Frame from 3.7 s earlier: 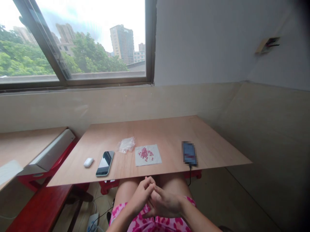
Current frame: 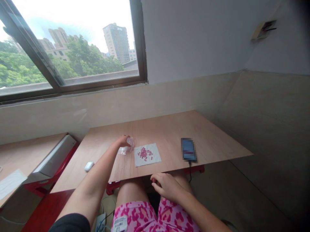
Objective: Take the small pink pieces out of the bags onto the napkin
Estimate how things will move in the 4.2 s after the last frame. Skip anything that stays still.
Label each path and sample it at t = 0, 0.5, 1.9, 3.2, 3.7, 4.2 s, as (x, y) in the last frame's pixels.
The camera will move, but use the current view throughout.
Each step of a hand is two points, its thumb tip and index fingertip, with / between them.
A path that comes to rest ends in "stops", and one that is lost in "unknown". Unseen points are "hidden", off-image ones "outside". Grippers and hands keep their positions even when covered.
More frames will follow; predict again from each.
small clear zip bag: (130, 142) (132, 149) hidden (139, 169) (136, 167) (135, 166)
left hand: (130, 147)/(130, 138) (138, 150)/(139, 149) (150, 195)/(153, 192) (144, 169)/(143, 170) (144, 167)/(141, 167) (142, 165)/(141, 164)
right hand: (154, 185)/(151, 184) (154, 184)/(152, 183) (152, 207)/(147, 199) (153, 158)/(150, 157) (153, 155)/(153, 156) (148, 156)/(147, 156)

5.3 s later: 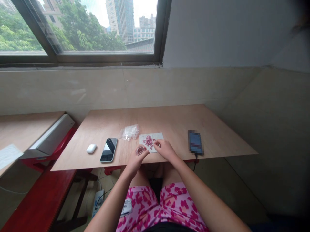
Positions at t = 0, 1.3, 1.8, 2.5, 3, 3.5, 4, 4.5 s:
left hand: (149, 150)/(146, 150) (148, 148)/(145, 147) (147, 148)/(145, 146) (145, 148)/(143, 146) (147, 148)/(144, 146) (147, 149)/(145, 146) (143, 146)/(142, 144) (147, 150)/(144, 148)
right hand: (154, 145)/(153, 146) (153, 149)/(154, 150) (151, 147)/(152, 148) (153, 146)/(152, 147) (153, 146)/(153, 147) (145, 143)/(145, 146) (154, 148)/(154, 147) (151, 139)/(150, 141)

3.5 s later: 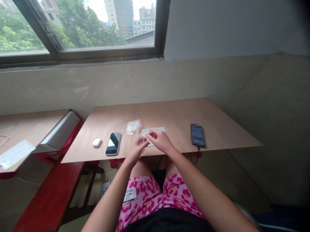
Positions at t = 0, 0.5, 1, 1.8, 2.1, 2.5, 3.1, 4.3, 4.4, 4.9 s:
small clear zip bag: (141, 142) (140, 143) (142, 142) (141, 146) (140, 146) (142, 143) (145, 152) (163, 156) (164, 157) (163, 152)
left hand: (150, 142)/(148, 139) (146, 139)/(145, 137) (150, 142)/(147, 141) (145, 139)/(145, 137) (145, 138)/(144, 137) (151, 144)/(150, 140) (149, 140)/(148, 140) (163, 153)/(162, 154) (164, 154)/(163, 155) (160, 149)/(158, 149)
right hand: (148, 136)/(148, 138) (157, 141)/(156, 141) (154, 132)/(153, 134) (162, 138)/(162, 138) (161, 135)/(161, 136) (145, 140)/(145, 141) (165, 152)/(164, 154) (166, 153)/(166, 155) (166, 154)/(166, 156) (168, 149)/(169, 152)

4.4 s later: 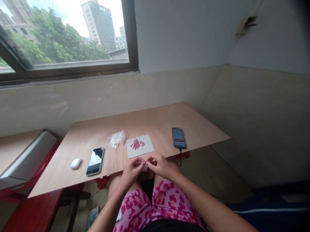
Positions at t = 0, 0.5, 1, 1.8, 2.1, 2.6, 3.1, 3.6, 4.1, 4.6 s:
small clear zip bag: (145, 166) (145, 161) (143, 162) (146, 167) (145, 165) (141, 160) (139, 157) (152, 129) (155, 124) (155, 124)
left hand: (145, 163)/(144, 165) (141, 159)/(140, 159) (139, 158)/(139, 159) (144, 162)/(144, 164) (141, 161)/(141, 163) (135, 156)/(135, 159) (129, 153)/(129, 155) (128, 152)/(131, 152) (123, 143)/(122, 141) (126, 139)/(124, 133)
right hand: (147, 163)/(147, 165) (149, 158)/(149, 161) (148, 160)/(149, 162) (145, 163)/(146, 165) (144, 162)/(145, 165) (145, 159)/(147, 161) (144, 162)/(144, 159) (150, 131)/(151, 133) (158, 145)/(157, 144) (155, 157)/(152, 157)

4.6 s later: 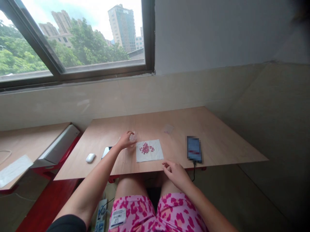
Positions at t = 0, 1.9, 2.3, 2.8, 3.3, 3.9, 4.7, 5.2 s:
small clear zip bag: (133, 137) hidden (141, 172) (137, 166) (136, 164) (133, 168) stops
left hand: (136, 141)/(135, 135) (152, 189)/(154, 187) (147, 174)/(145, 173) (143, 166)/(142, 166) (143, 165)/(140, 165) (141, 163)/(139, 164) (144, 164)/(141, 164) (140, 161)/(140, 159)
right hand: (164, 167)/(161, 166) (150, 205)/(148, 197) (161, 160)/(159, 158) (154, 151)/(154, 151) (149, 147)/(150, 150) (155, 154)/(154, 153) (138, 157)/(138, 158) (152, 152)/(153, 153)

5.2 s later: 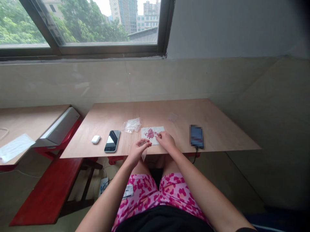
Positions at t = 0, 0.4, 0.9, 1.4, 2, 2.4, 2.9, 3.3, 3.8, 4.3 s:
right hand: (157, 137)/(158, 138) (154, 133)/(153, 135) (157, 133)/(156, 134) (159, 135)/(156, 133) (144, 141)/(144, 142) (158, 136)/(158, 135) (156, 132)/(156, 133) (151, 134)/(149, 134) (157, 133)/(155, 133) (149, 141)/(148, 142)

